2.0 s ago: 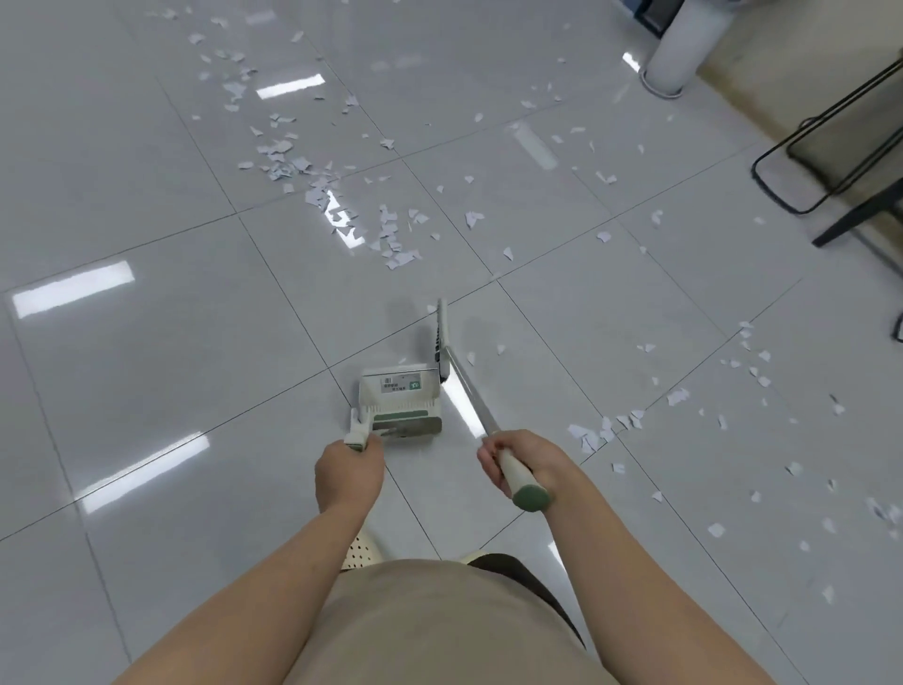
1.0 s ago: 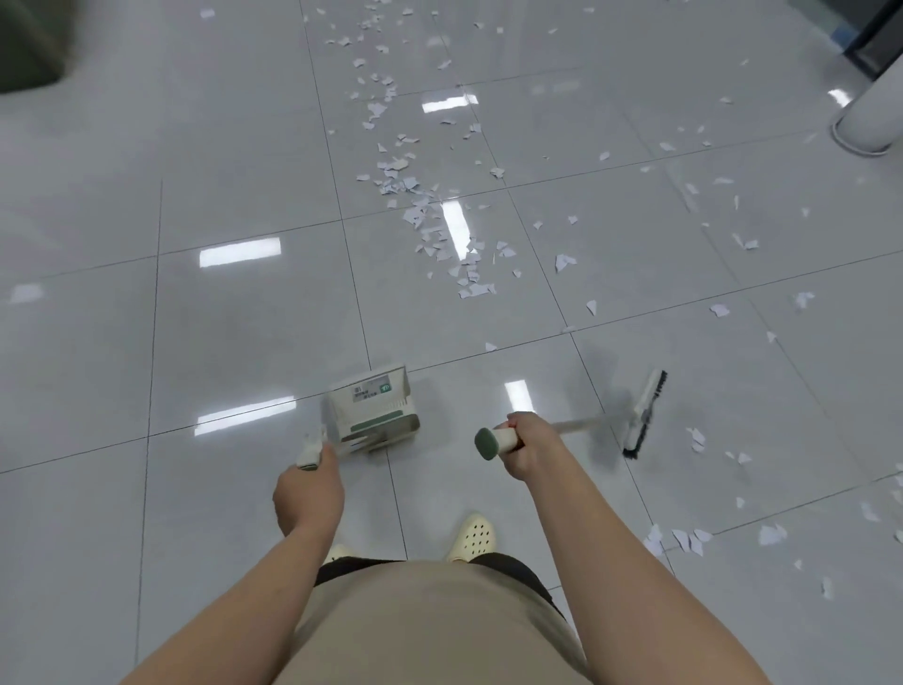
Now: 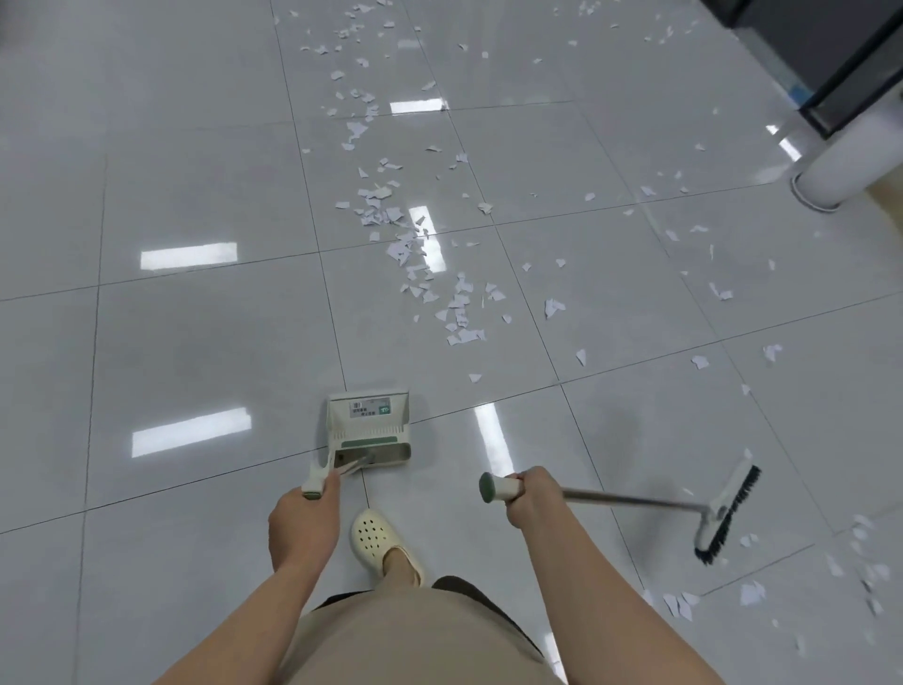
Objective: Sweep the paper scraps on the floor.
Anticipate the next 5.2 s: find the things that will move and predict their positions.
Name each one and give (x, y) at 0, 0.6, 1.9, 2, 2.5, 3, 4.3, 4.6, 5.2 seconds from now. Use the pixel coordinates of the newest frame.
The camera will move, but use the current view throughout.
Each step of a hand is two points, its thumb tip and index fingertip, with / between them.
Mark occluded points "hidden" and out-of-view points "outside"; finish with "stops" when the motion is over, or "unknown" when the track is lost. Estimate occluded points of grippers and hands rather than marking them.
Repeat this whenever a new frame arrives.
white and green long-handled dustpan: (367, 429) (275, 410) (418, 271) (409, 259) (309, 228) (333, 204) (350, 120) (347, 97) (279, 90)
white broom with green-tipped handle: (642, 501) (307, 361) (514, 223) (477, 212) (362, 183) (509, 176) (498, 90) (463, 50) (353, 68)
white paper scraps: (402, 243) (402, 243) (457, 155) (448, 150) (382, 121) (382, 93) (401, 44) (374, 11) outside
left hand: (330, 469)/(328, 513) (286, 473)/(303, 507) (394, 321)/(402, 345) (392, 311)/(399, 337) (295, 266)/(300, 288) (317, 239)/(320, 260) (339, 154)/(349, 174) (327, 125)/(331, 145) (283, 128)/(283, 140)
right hand: (513, 483)/(518, 475) (268, 413)/(271, 404) (484, 256)/(499, 250) (467, 246)/(479, 243) (379, 203)/(394, 203) (459, 194)/(465, 186) (447, 103)/(448, 92) (424, 74)/(428, 61) (358, 83)/(362, 73)

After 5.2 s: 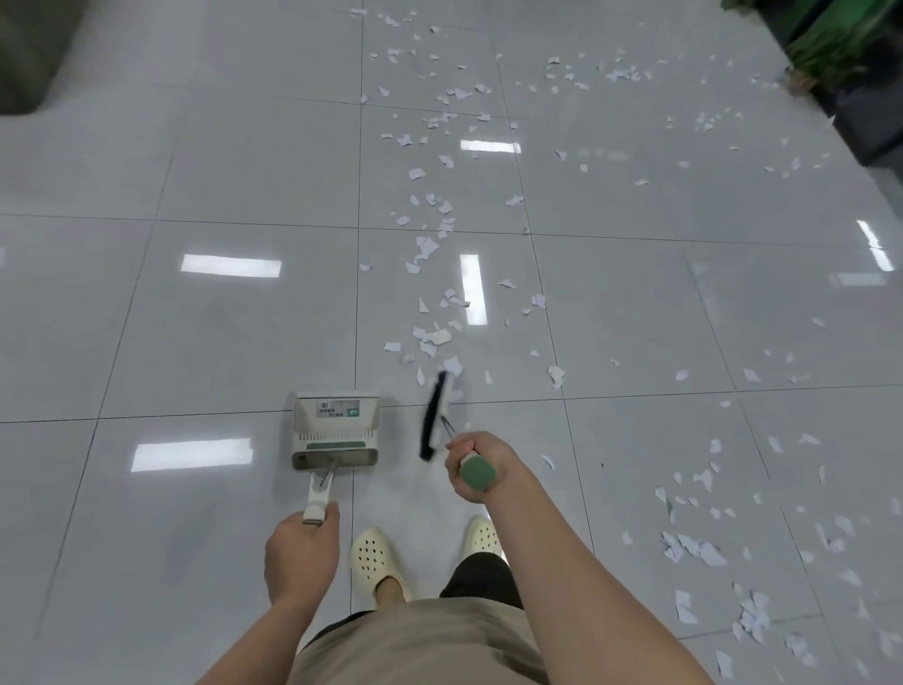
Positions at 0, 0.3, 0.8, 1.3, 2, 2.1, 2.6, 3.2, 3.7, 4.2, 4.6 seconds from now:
white and green long-handled dustpan: (334, 431) (357, 402) (432, 358) (384, 366) (435, 332) (433, 320) (319, 281) (300, 270) (381, 253) (384, 265) (426, 263)
white broom with green-tipped handle: (447, 428) (597, 466) (567, 347) (453, 309) (617, 325) (601, 315) (409, 275) (481, 291) (516, 262) (509, 314) (630, 290)
white paper scraps: (437, 332) (461, 305) (604, 181) (604, 181) (529, 195) (527, 187) (447, 167) (425, 201) (446, 215) (446, 215) (467, 196)
left hand: (328, 504)/(322, 549) (339, 476)/(337, 516) (392, 420)/(396, 458) (379, 430)/(395, 464) (407, 400)/(421, 436) (408, 385)/(418, 426) (314, 334)/(325, 363) (297, 317)/(305, 343) (369, 302)/(375, 328) (392, 311)/(402, 338) (419, 298)/(425, 322)
right hand: (451, 452)/(461, 446) (527, 450)/(533, 447) (521, 386)/(521, 377) (458, 343)/(477, 334) (547, 340)/(549, 333) (535, 339)/(538, 333) (432, 307)/(451, 297) (482, 318)/(496, 315) (495, 295)/(508, 283) (521, 354)/(529, 343) (609, 329)/(609, 322)

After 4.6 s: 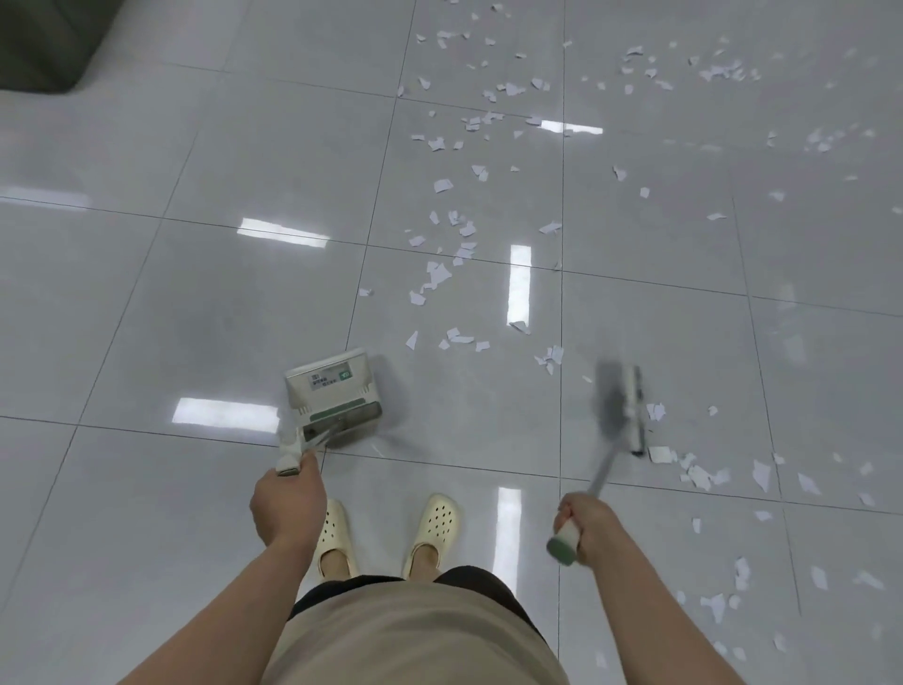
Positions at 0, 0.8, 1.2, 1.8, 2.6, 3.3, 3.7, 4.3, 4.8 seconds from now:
white and green long-handled dustpan: (332, 398) (252, 280) (205, 259) (282, 230) (223, 241) (374, 149) (340, 122) (326, 77) (343, 49)
white broom with green-tipped handle: (604, 469) (324, 307) (419, 317) (416, 262) (366, 224) (528, 157) (396, 88) (515, 114) (424, 35)
white paper scraps: (444, 268) (390, 204) (392, 182) (412, 171) (412, 171) (480, 63) outside outside outside
left hand: (306, 452)/(309, 485) (224, 341)/(235, 381) (195, 300)/(198, 336) (237, 271)/(233, 305) (223, 274)/(228, 306) (338, 182)/(338, 216) (308, 150)/(311, 179) (293, 95)/(287, 117) (304, 72)/(300, 95)
right hand: (562, 520)/(563, 512) (327, 362)/(346, 350) (418, 352)/(433, 350) (394, 306)/(408, 298) (383, 246)/(396, 244) (480, 182)/(489, 172) (395, 126)/(410, 118) (479, 145)/(484, 134) (421, 72)/(434, 62)

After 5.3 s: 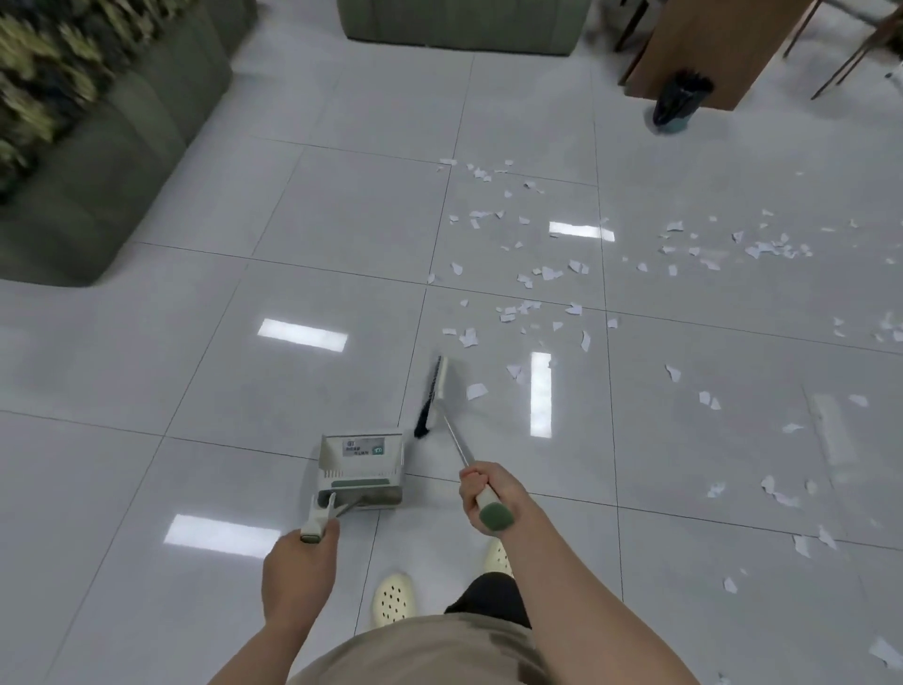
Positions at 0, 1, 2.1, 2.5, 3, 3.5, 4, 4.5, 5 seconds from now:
white and green long-handled dustpan: (360, 469) (425, 319) (428, 235) (463, 209) (456, 198) (482, 192) (426, 155) (349, 138) (426, 115)
white broom with green-tipped handle: (456, 438) (535, 308) (609, 284) (550, 193) (527, 193) (608, 188) (512, 124) (417, 118) (564, 127)
white paper scraps: (543, 304) (586, 227) (576, 173) (600, 144) (610, 133) (650, 133) (602, 108) (602, 108) (620, 66)
left hand: (331, 519)/(320, 565) (391, 361)/(395, 395) (391, 261)/(388, 282) (423, 239)/(422, 256) (434, 230)/(431, 257) (444, 215)/(443, 233) (390, 177)/(389, 196) (337, 164)/(336, 181) (393, 130)/(391, 148)
right hand: (461, 477)/(477, 473) (508, 346)/(518, 343) (541, 290)/(543, 288) (518, 225)/(520, 219) (534, 208)/(547, 205) (577, 210)/(582, 202) (484, 149)/(494, 139) (415, 139)/(425, 131) (518, 124)/(526, 134)

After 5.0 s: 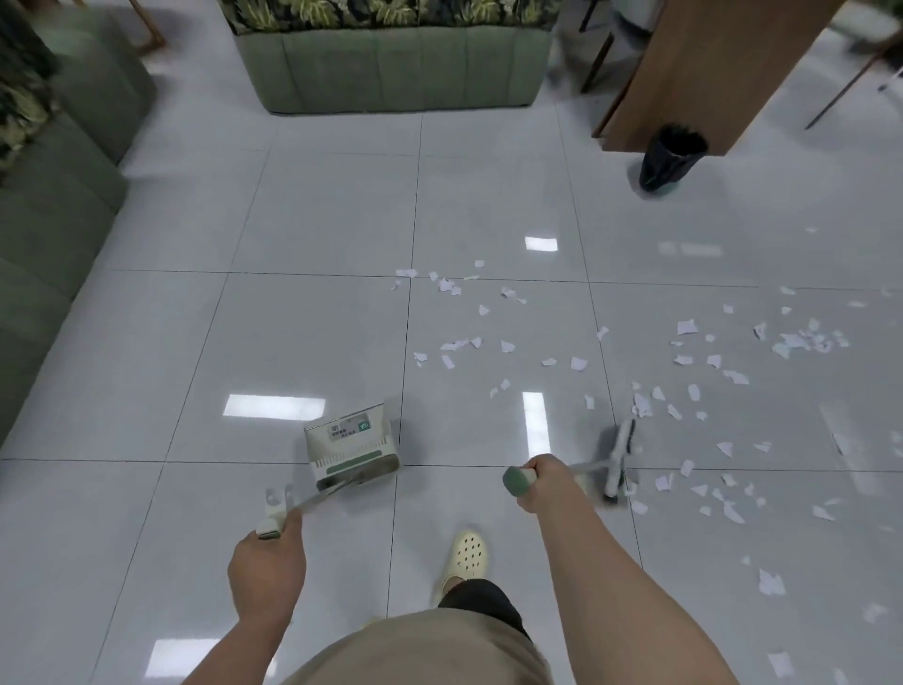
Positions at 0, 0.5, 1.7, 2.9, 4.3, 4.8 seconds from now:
white and green long-handled dustpan: (351, 446) (383, 378) (333, 265) (315, 158) (429, 23) (485, 7)
white broom with green-tipped handle: (586, 468) (499, 383) (505, 325) (451, 172) (470, 49) (518, 24)
white paper scraps: (677, 395) (726, 324) (600, 259) (607, 146) (734, 389) (734, 389)
left hand: (294, 513)/(294, 555) (333, 438)/(335, 479) (277, 304)/(275, 330) (291, 185)/(288, 214) (401, 42)/(390, 58) (457, 15)/(445, 29)
right hand: (506, 459)/(520, 465) (426, 404)/(427, 390) (452, 343)/(453, 338) (431, 193)/(434, 185) (452, 71)/(461, 64) (507, 39)/(518, 34)

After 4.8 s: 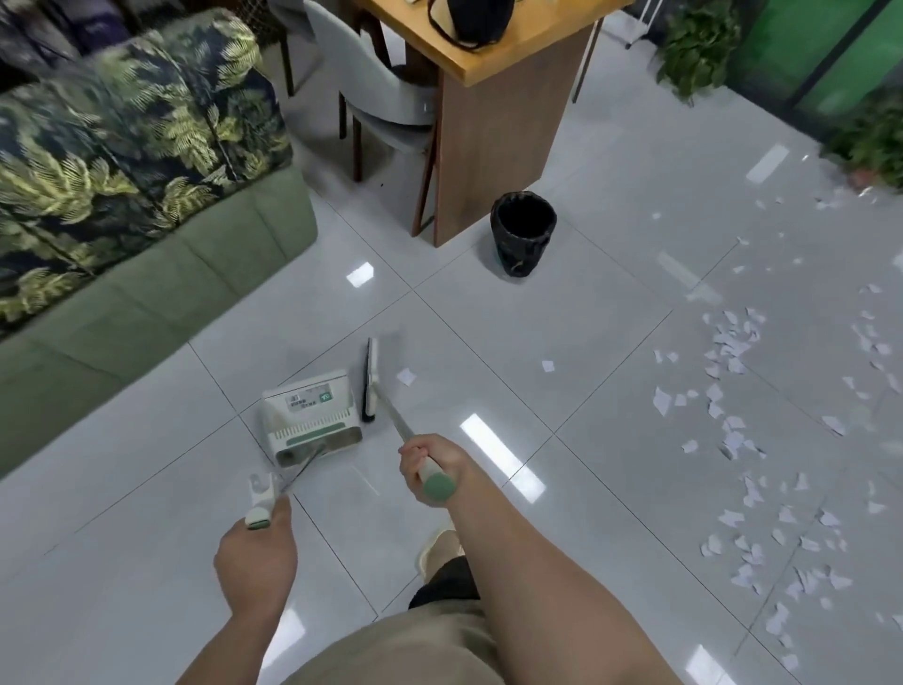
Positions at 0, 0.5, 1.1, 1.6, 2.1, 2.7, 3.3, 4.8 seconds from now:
white and green long-handled dustpan: (310, 419) (443, 283) (539, 204) (550, 208) (654, 239) (691, 201) (709, 172) (836, 157)
white broom with green-tipped handle: (397, 418) (592, 350) (572, 255) (608, 270) (754, 347) (715, 254) (778, 271) outside
white paper scraps: (736, 431) (746, 401) (752, 366) (752, 366) (830, 359) (864, 282) (855, 243) outside
left hand: (281, 497)/(281, 547) (414, 322)/(405, 358) (491, 217)/(469, 238) (530, 216)/(512, 234) (610, 227)/(594, 243) (659, 204)/(645, 217) (681, 167)/(664, 176) (794, 152)/(780, 162)
right hand: (398, 454)/(420, 449) (554, 382)/(556, 379) (535, 296)/(551, 293) (592, 303)/(607, 303) (694, 352)/(688, 352) (694, 282)/(711, 282) (731, 280)/(738, 275) (878, 235)/(885, 237)

